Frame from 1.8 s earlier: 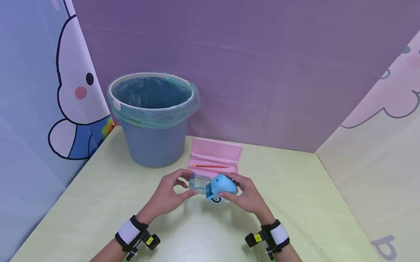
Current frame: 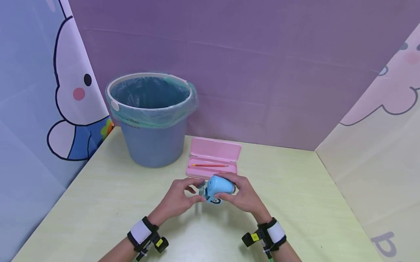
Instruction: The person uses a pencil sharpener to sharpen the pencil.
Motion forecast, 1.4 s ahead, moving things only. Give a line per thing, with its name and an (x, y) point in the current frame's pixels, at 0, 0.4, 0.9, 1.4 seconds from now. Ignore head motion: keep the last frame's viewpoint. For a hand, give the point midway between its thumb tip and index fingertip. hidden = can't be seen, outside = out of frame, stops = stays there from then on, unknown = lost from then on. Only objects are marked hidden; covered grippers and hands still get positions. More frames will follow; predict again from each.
blue pencil sharpener: (219, 188) (219, 189) (219, 193) (221, 203)
left hand: (205, 187) (208, 188) (209, 193) (210, 203)
right hand: (212, 182) (212, 182) (211, 187) (212, 197)

